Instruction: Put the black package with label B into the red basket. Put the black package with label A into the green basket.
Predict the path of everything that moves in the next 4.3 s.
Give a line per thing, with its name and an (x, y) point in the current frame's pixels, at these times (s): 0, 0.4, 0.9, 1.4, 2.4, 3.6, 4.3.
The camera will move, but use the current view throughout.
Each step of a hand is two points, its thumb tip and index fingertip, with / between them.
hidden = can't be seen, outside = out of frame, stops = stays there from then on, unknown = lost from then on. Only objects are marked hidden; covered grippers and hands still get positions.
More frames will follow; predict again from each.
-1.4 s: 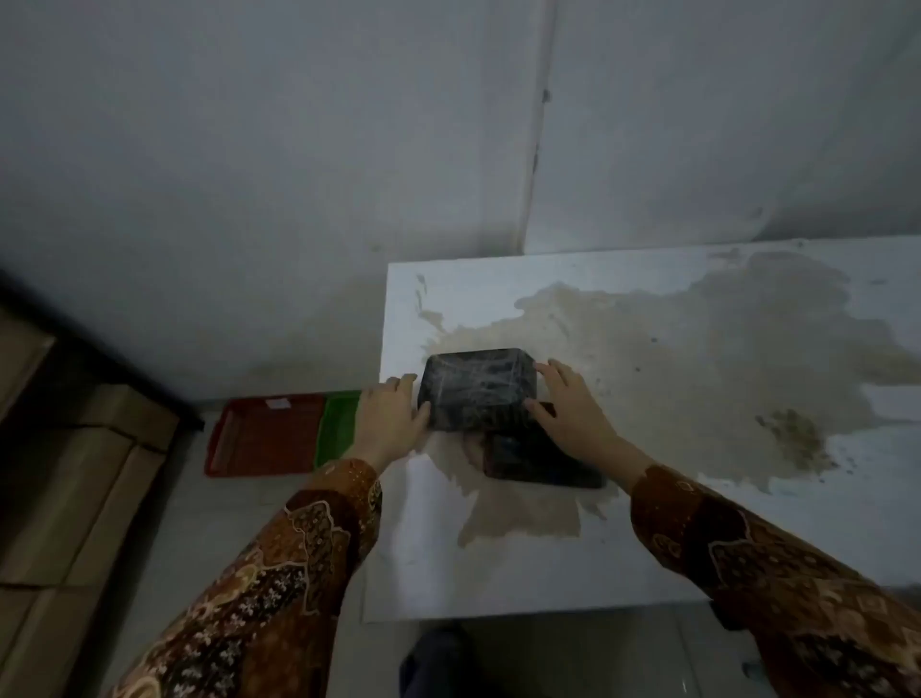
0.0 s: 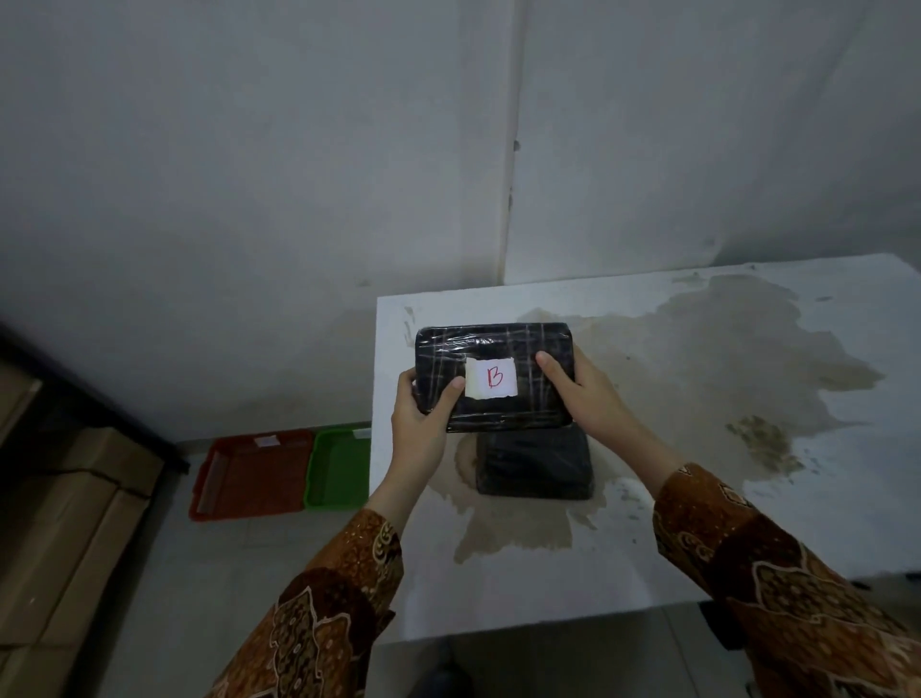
black package labeled B: (494, 377) (332, 429) (139, 488) (189, 485) (253, 474) stops
left hand: (457, 380)/(437, 368) (281, 444)/(269, 434) (62, 496)/(48, 492) (143, 480)/(147, 487) (224, 483)/(227, 473) (380, 513)/(396, 493) (497, 455)/(502, 430)
right hand: (539, 354)/(536, 349) (353, 424)/(369, 403) (143, 475)/(175, 474) (207, 473)/(221, 475) (261, 482)/(273, 476) (486, 584)/(515, 549) (561, 505)/(595, 464)

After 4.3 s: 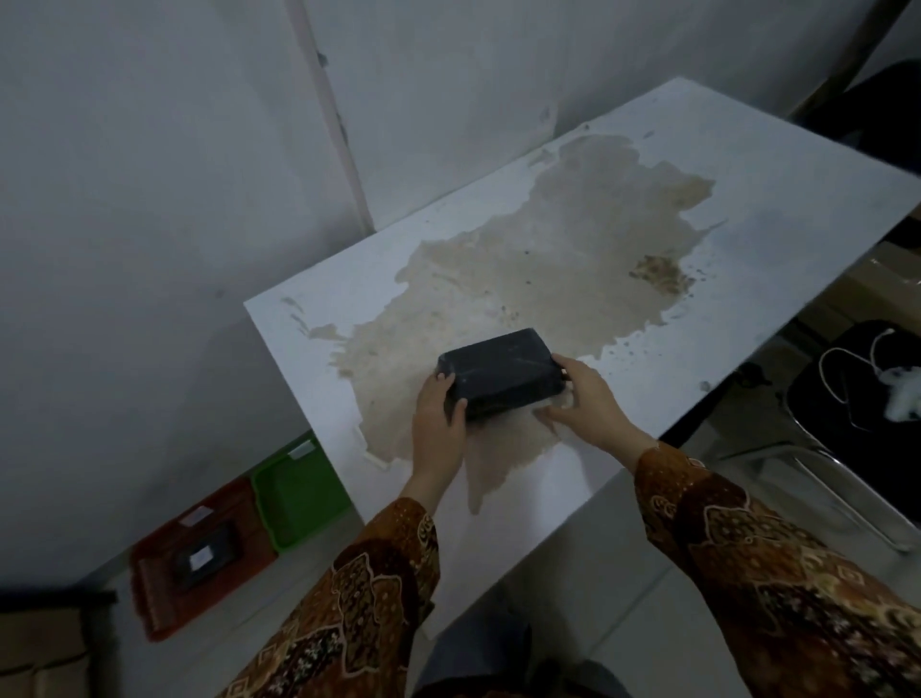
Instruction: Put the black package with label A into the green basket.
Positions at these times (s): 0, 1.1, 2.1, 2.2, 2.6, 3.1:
black package labeled A: (499, 373) (554, 393) (364, 424) (327, 459) (222, 544) (297, 493)
left hand: (461, 399)/(453, 373) (556, 369)/(533, 315) (298, 447)/(299, 435) (257, 487)/(262, 476) (132, 558)/(139, 575) (250, 510)/(245, 507)
right hand: (539, 411)/(549, 361) (567, 370)/(559, 352) (397, 409)/(387, 370) (355, 447)/(345, 406) (217, 532)/(243, 489) (309, 483)/(313, 481)

